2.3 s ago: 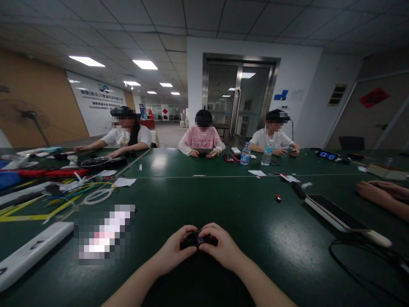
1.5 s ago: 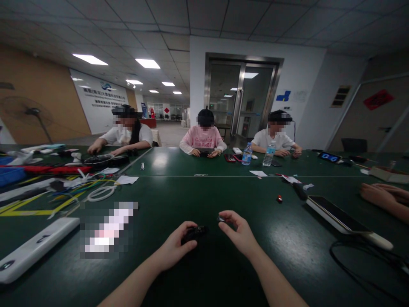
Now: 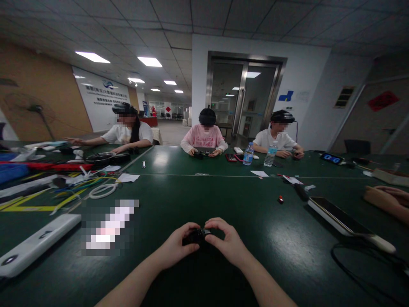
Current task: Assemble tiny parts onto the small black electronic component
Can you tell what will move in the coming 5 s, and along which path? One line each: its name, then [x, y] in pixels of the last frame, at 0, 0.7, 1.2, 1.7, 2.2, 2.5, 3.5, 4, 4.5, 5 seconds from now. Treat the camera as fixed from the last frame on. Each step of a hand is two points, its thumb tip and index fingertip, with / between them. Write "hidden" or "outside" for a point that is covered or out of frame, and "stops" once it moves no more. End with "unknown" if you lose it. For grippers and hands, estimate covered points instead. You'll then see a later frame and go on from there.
tiny metallic part: [207, 231] [203, 238] [203, 239] [203, 238] [203, 238] [203, 236] [203, 237] [206, 233] [223, 216] [237, 207]
right hand: [206, 237]/[204, 230] [208, 241]/[201, 234] [209, 246]/[203, 229] [208, 245]/[202, 234] [206, 243]/[201, 234] [207, 242]/[202, 232] [205, 241]/[202, 236] [207, 237]/[205, 231] [224, 220]/[221, 210] [238, 210]/[235, 202]

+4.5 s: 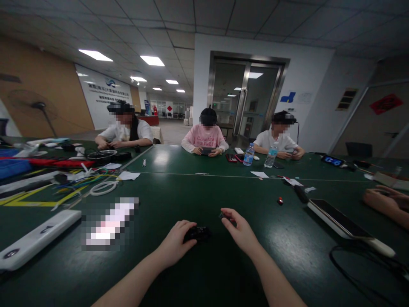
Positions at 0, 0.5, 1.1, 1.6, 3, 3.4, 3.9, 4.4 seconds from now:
tiny metallic part: [222, 216] [237, 207] [235, 209] [204, 232] [201, 237] stops
right hand: [223, 220]/[220, 210] [238, 210]/[235, 202] [235, 213]/[233, 205] [205, 236]/[202, 231] [204, 243]/[199, 233] stops

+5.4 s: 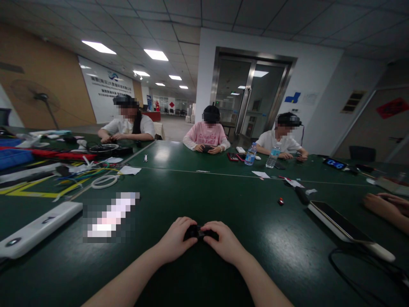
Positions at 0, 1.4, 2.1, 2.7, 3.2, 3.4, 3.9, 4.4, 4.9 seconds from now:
tiny metallic part: [201, 234] [201, 235] [201, 233] [207, 226] [220, 218] [228, 212] [235, 209] [216, 224] [201, 234]
right hand: [206, 238]/[201, 230] [202, 241]/[199, 232] [202, 240]/[200, 231] [207, 231]/[205, 223] [220, 221]/[219, 215] [228, 216]/[226, 211] [235, 212]/[233, 206] [216, 227]/[214, 221] [201, 240]/[199, 232]

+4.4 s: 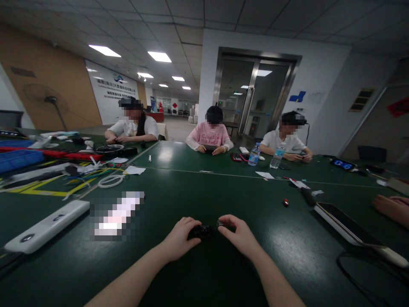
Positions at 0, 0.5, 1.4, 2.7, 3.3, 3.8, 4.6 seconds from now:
tiny metallic part: [220, 224] [205, 234] stops
right hand: [220, 227]/[218, 221] [205, 240]/[203, 233] [206, 242]/[203, 229] [208, 241]/[204, 227] stops

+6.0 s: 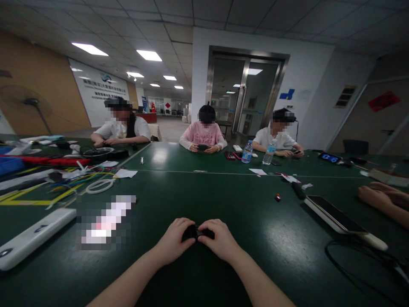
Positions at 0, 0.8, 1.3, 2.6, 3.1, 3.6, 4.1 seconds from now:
tiny metallic part: [199, 234] [200, 234] [200, 234] [220, 214] [231, 209] [206, 228] [199, 230]
right hand: [200, 239]/[198, 231] [200, 240]/[198, 232] [200, 239]/[198, 232] [220, 217]/[219, 210] [230, 213]/[230, 209] [208, 233]/[205, 224] [200, 236]/[196, 229]

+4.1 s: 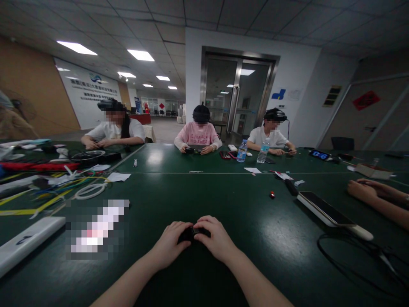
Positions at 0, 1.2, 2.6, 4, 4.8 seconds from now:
small black electronic component: [188, 234] [190, 235] [194, 223] [194, 229] [195, 225]
tiny metallic part: [195, 231] [196, 235] [200, 225] [201, 229] [219, 210]
left hand: [188, 243]/[194, 227] [192, 244]/[194, 231] [187, 210]/[197, 211] [189, 216]/[198, 219] [188, 212]/[200, 214]
right hand: [197, 238]/[192, 230] [202, 243]/[197, 228] [206, 231]/[196, 218] [202, 235]/[199, 229] [221, 215]/[219, 206]

